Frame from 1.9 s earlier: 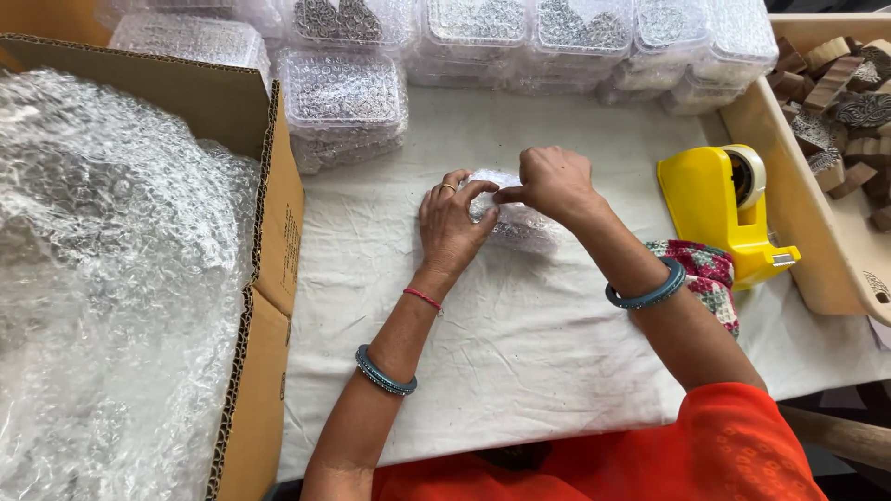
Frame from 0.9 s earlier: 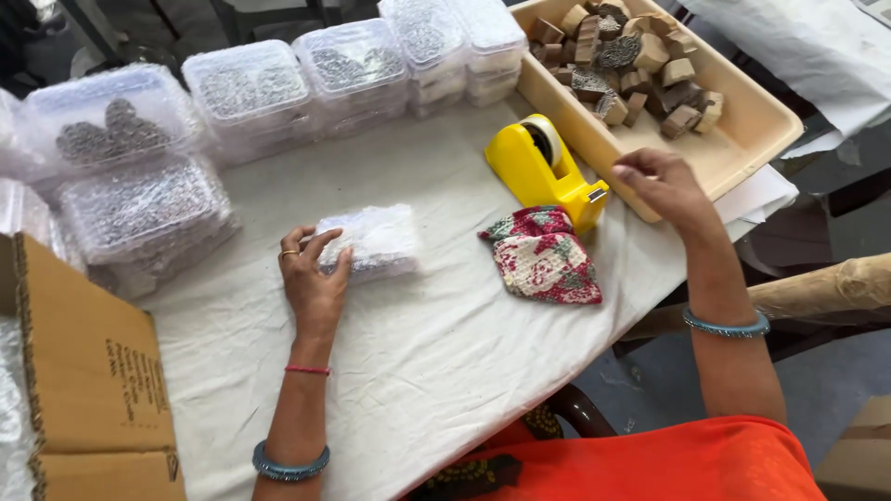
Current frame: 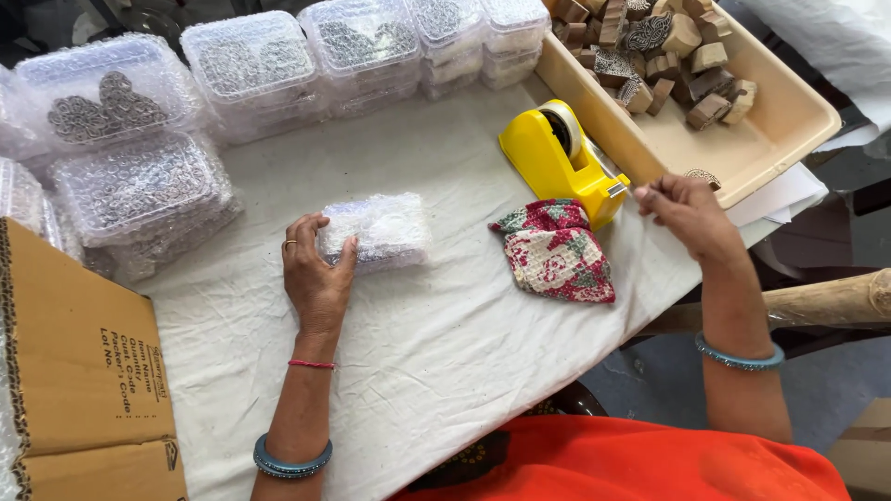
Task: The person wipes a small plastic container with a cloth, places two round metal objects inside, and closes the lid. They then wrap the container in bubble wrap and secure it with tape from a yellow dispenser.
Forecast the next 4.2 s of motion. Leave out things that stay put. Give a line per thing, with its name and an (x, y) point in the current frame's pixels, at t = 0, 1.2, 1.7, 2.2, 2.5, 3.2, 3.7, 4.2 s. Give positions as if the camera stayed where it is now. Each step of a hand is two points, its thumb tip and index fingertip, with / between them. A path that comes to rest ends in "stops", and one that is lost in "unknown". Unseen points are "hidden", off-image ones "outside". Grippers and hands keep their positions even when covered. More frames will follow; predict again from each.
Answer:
right hand: (639, 194)/(639, 201) (348, 212)/(360, 204) (355, 221)/(369, 195) (366, 194)/(375, 164) (530, 175)/(535, 166) (619, 175)/(619, 172) (651, 202)/(649, 210) (629, 220)/(628, 224)

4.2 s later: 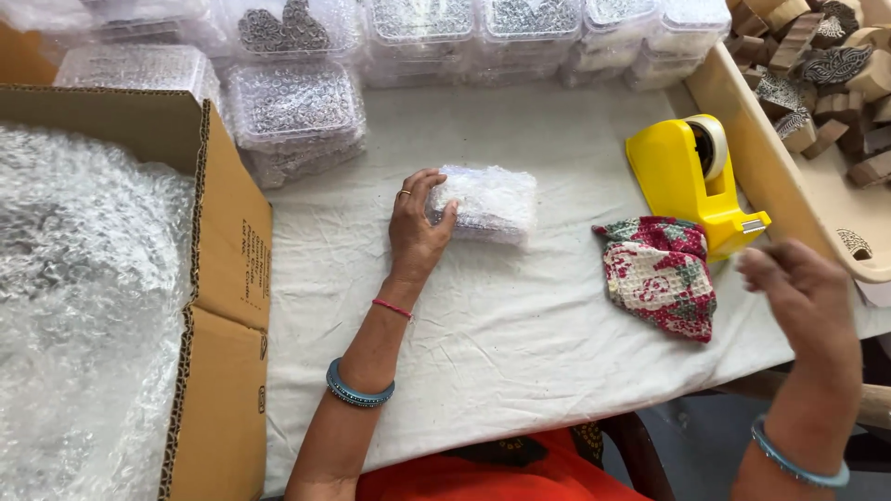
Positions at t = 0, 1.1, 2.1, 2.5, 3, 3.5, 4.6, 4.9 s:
left hand: (455, 203)/(444, 180) (458, 212)/(451, 180) (460, 209)/(452, 180) (461, 209)/(452, 180) (471, 210)/(450, 180) (464, 208)/(449, 178) (487, 237)/(453, 176) (487, 237)/(453, 177)
right hand: (746, 257)/(743, 261) (465, 203)/(477, 202) (490, 204)/(500, 199) (506, 211)/(508, 205) (493, 226)/(489, 218) (620, 226)/(618, 212) (775, 221)/(777, 225) (755, 249)/(750, 252)

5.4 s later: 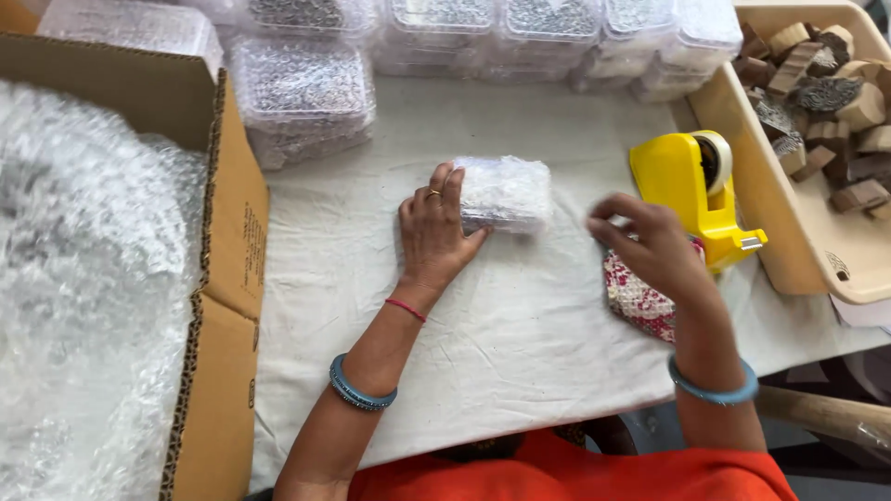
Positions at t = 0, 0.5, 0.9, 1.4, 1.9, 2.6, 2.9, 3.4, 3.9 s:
bubble-wrapped small plastic container: (498, 195) (494, 193) (494, 194) (495, 190) (502, 192) (471, 206) (471, 206) (472, 209) (462, 212)
left hand: (490, 232)/(461, 170) (490, 231)/(459, 169) (489, 232)/(460, 169) (489, 232)/(461, 168) (494, 228)/(460, 167) (475, 185)/(436, 146) (466, 190)/(442, 148) (472, 207)/(479, 200) (461, 209)/(471, 200)
right hand: (591, 227)/(596, 225) (512, 199)/(517, 195) (508, 200)/(534, 163) (494, 211)/(523, 146) (556, 175)/(566, 154) (505, 201)/(501, 192) (491, 199)/(493, 200) (509, 197)/(516, 181) (767, 223)/(767, 218)

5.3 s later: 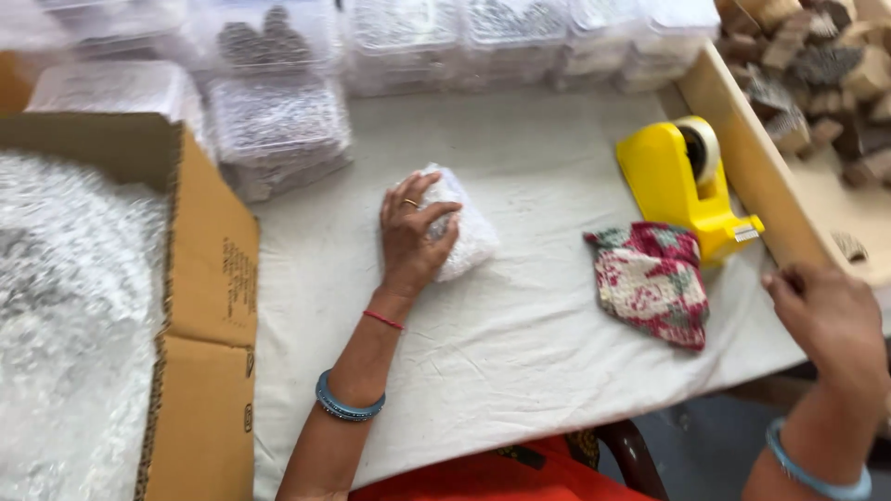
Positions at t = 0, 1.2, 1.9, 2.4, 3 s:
bubble-wrapped small plastic container: (448, 224) (447, 222) (439, 210) (447, 213) (455, 183)
left hand: (453, 219)/(456, 210) (456, 217)/(453, 210) (383, 181)/(387, 171) (381, 182)/(395, 157) (372, 173)/(376, 149)
right hand: (759, 276)/(774, 279) (475, 204)/(500, 196) (477, 220)/(476, 209) (473, 220)/(471, 197) (473, 227)/(454, 190)

